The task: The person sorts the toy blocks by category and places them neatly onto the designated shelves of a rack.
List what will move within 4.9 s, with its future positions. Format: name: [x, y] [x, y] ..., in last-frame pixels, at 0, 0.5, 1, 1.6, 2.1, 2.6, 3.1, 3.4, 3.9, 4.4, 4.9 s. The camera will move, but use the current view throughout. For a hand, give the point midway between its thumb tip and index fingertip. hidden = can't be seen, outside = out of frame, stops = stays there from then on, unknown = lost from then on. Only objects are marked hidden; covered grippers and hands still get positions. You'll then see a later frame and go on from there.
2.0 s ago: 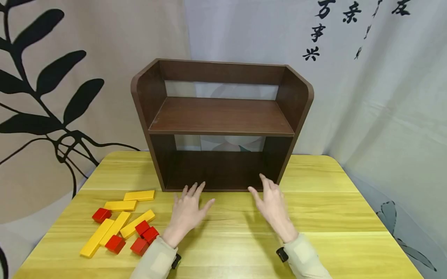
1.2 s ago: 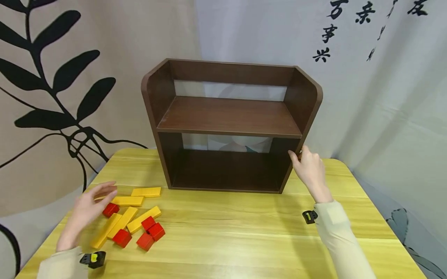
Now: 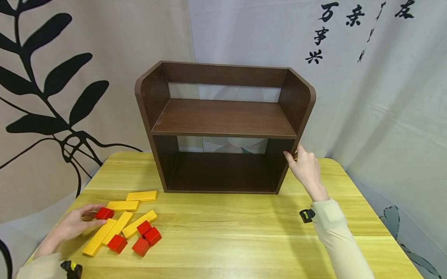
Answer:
red cube block: [105, 214] [103, 211] [124, 183] [178, 154] [209, 132] [241, 120] [260, 118] [260, 120] stops
left hand: [103, 212] [102, 209] [122, 182] [176, 154] [208, 131] [240, 119] [259, 117] [259, 120] [258, 119] [246, 123] [208, 153]

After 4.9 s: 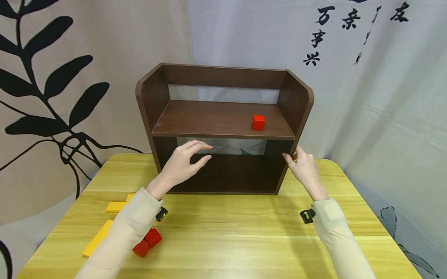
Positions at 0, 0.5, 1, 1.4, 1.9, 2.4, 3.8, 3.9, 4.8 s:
red cube block: [153, 237] [153, 237] [153, 237] [156, 234] [157, 230] [160, 227] [214, 151] [218, 145] [241, 118]
left hand: [208, 154] [168, 199] [156, 230] [156, 233] [159, 231] [161, 228] [213, 152] [216, 146] [241, 117]

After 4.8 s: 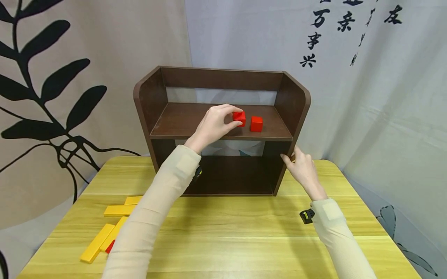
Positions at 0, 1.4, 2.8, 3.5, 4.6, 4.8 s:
red cube block: [140, 251] [140, 251] [140, 251] [141, 252] [145, 247] [148, 243]
left hand: [238, 119] [233, 119] [156, 219] [143, 249] [147, 245] [149, 240]

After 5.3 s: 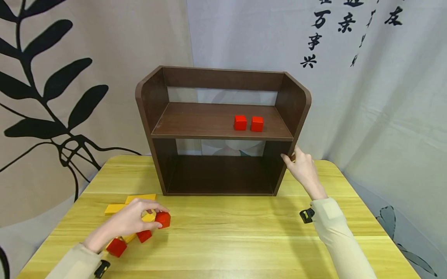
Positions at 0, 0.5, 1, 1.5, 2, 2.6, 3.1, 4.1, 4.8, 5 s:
red cube block: [163, 220] [180, 186] [202, 149] [217, 125] [223, 123] stops
left hand: [161, 220] [178, 186] [199, 149] [215, 123] [222, 119] [222, 120] [215, 125] [159, 202] [148, 228] [145, 230]

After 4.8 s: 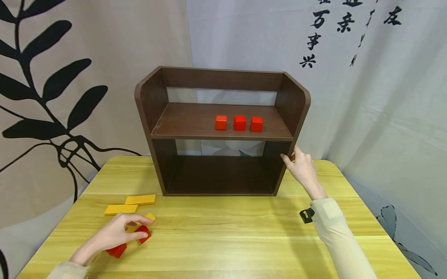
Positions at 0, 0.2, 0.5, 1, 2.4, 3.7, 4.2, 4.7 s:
red cube block: [143, 233] [142, 233] [142, 234] [142, 234] [169, 190] [201, 122] stops
left hand: [147, 229] [145, 231] [144, 233] [143, 234] [166, 189] [199, 122] stops

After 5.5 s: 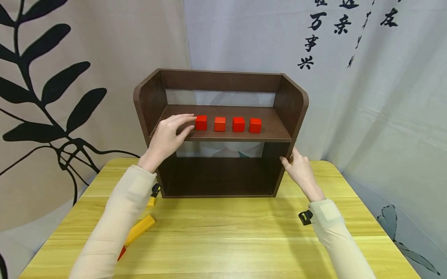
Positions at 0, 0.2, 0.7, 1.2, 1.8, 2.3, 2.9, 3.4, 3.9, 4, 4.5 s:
red cube block: [122, 253] [122, 253] [122, 253] [122, 253] [115, 254] [115, 253] [120, 244] [136, 217] [154, 186] [158, 180] [170, 149]
left hand: [191, 123] [183, 131] [153, 179] [129, 233] [117, 252] [115, 254] [121, 243] [136, 216] [153, 186] [156, 179] [170, 148]

